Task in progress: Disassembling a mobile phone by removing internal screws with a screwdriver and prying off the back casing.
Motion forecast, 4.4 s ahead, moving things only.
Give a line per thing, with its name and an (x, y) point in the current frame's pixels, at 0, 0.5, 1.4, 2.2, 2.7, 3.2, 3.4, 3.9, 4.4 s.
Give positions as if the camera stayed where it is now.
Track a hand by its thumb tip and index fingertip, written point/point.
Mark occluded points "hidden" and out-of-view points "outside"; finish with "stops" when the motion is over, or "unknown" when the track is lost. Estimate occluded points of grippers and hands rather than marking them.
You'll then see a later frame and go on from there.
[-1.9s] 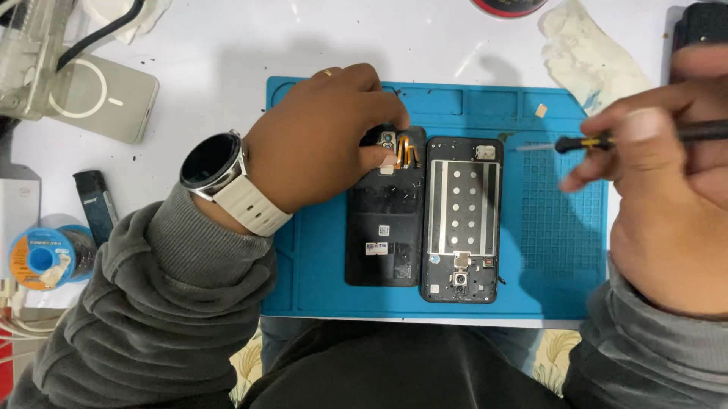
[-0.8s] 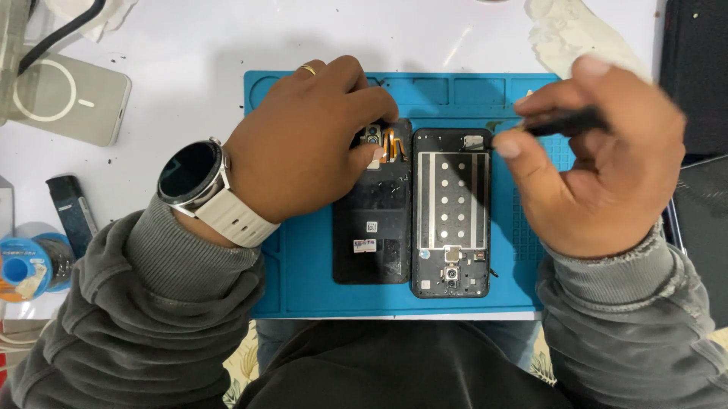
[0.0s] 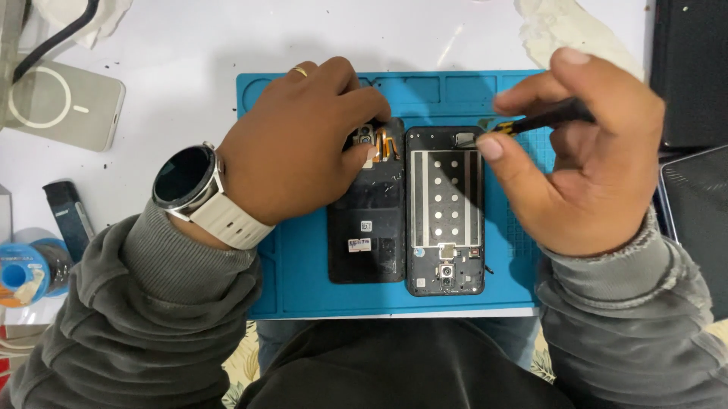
black and yellow precision screwdriver: (530, 123) (540, 114) (538, 122) (538, 119) (563, 106) (453, 141) (453, 142) (454, 133) (483, 132)
left hand: (366, 151)/(382, 115) (369, 146)/(387, 113) (366, 145)/(381, 119) (392, 139)/(394, 135) (394, 138)/(391, 137) (389, 146)/(387, 137) (381, 138)/(386, 138) (376, 137)/(387, 136) (383, 139)/(385, 137)
right hand: (493, 141)/(568, 62) (511, 121)/(591, 35) (510, 124)/(591, 54) (516, 135)/(615, 36) (552, 116)/(655, 12) (462, 158)/(450, 80) (466, 161)/(449, 81) (456, 158)/(442, 72) (474, 145)/(473, 60)

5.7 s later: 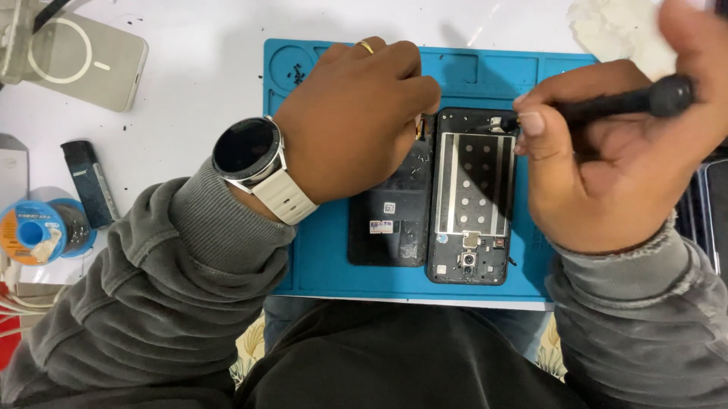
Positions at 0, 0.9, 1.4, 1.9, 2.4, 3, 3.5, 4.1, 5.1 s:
black and yellow precision screwdriver: (586, 110) (537, 111) (553, 106) (567, 101) (555, 111) (562, 109) (554, 114) (555, 118) (504, 114)
right hand: (534, 102)/(671, 21) (490, 115)/(580, 39) (514, 118)/(606, 36) (554, 112)/(664, 9) (519, 119)/(627, 31) (545, 119)/(663, 14) (531, 120)/(627, 40) (527, 129)/(635, 32) (489, 142)/(534, 30)

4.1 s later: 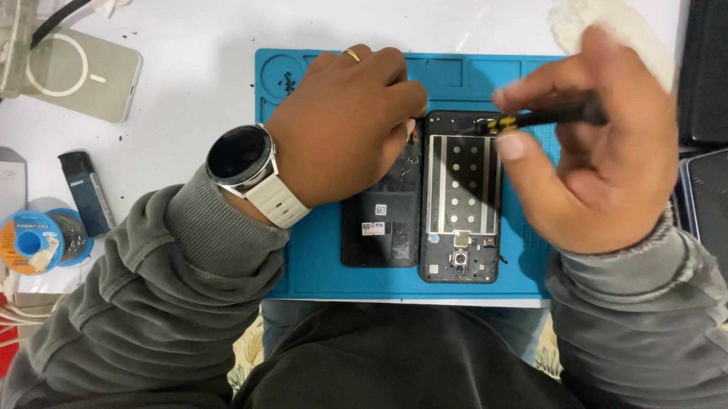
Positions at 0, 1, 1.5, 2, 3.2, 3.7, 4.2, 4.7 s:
black and yellow precision screwdriver: (532, 118) (488, 116) (450, 125) (438, 118) (590, 88) (596, 78) (572, 78) (546, 79)
left hand: (402, 118)/(404, 113) (404, 115)/(407, 114) (404, 117)/(408, 112) (402, 113)/(404, 114) (405, 119)/(401, 117) (440, 185)/(440, 181) (440, 165)/(428, 185) (431, 140)/(407, 128)
right hand: (508, 129)/(599, 36) (476, 144)/(511, 35) (460, 141)/(458, 62) (457, 141)/(454, 46) (642, 51)/(597, 38) (635, 52)/(608, 19) (535, 58)/outside (506, 58)/outside

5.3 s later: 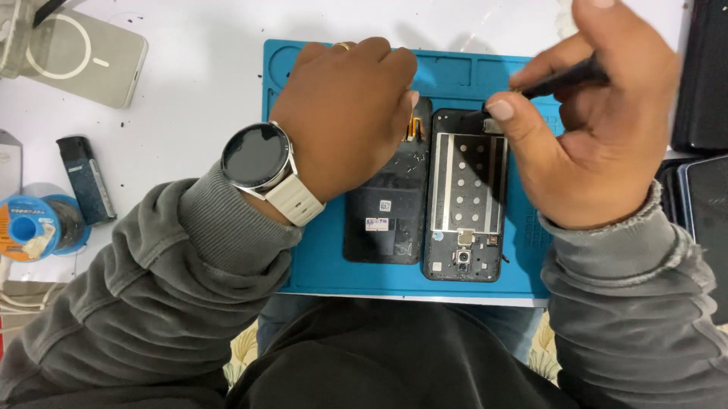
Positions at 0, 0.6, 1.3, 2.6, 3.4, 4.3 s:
black and yellow precision screwdriver: (541, 87) (538, 87) (544, 91) (538, 76) (525, 77) (537, 76)
right hand: (498, 98)/(590, 13) (513, 90)/outside (507, 94)/(626, 4) (494, 93)/outside (511, 88)/(554, 2) (530, 83)/outside

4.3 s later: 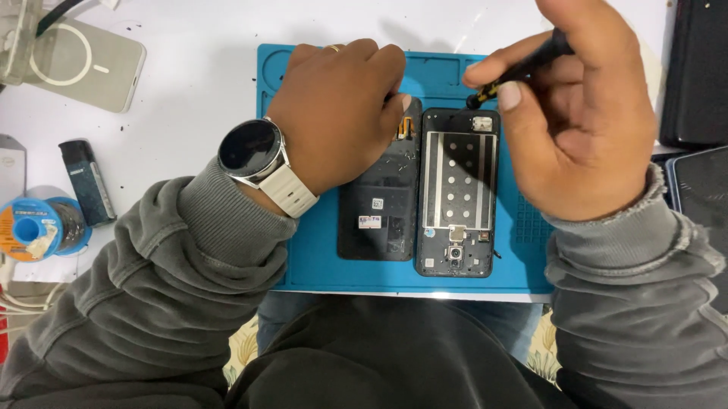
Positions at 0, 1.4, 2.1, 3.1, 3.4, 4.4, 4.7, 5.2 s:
black and yellow precision screwdriver: (515, 73) (489, 77) (504, 68) (493, 80) (487, 82) (476, 89) (481, 86) (492, 79)
right hand: (510, 80)/outside (460, 79)/(512, 14) (492, 73)/outside (484, 92)/(527, 9) (466, 82)/(506, 22) (457, 88)/(486, 41) (462, 104)/(508, 24) (471, 98)/(532, 5)

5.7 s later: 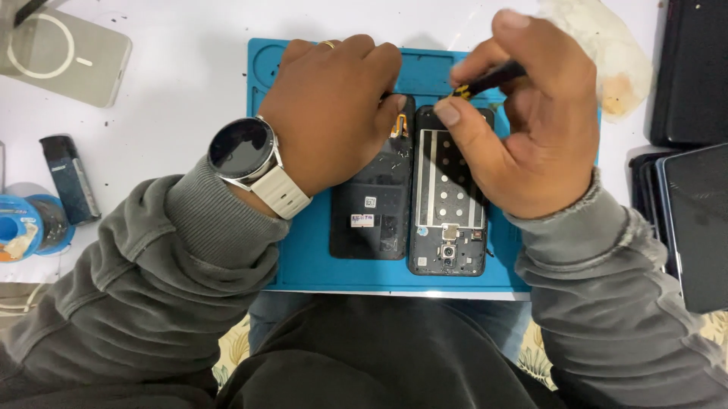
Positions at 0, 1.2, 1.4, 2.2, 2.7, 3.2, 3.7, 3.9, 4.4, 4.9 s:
black and yellow precision screwdriver: (480, 85) (479, 89) (482, 83) (600, 57) (591, 64) (571, 89) (573, 86) (562, 96) (578, 82) (566, 96)
left hand: (402, 98)/(377, 92) (413, 116)/(418, 110) (406, 111)/(415, 113) (421, 94)/(418, 94) (406, 99)/(398, 92) (387, 101)/(382, 107) (396, 94)/(391, 91) (397, 93)/(386, 91) (398, 94)/(387, 92) (402, 100)/(389, 96)
right hand: (449, 100)/(507, 24) (455, 92)/(515, 21) (466, 105)/(542, 2) (599, 61)/(597, 44) (582, 66)/outside (543, 94)/(608, 27) (570, 91)/(627, 0) (531, 91)/(596, 33) (582, 89)/outside (532, 90)/(612, 21)

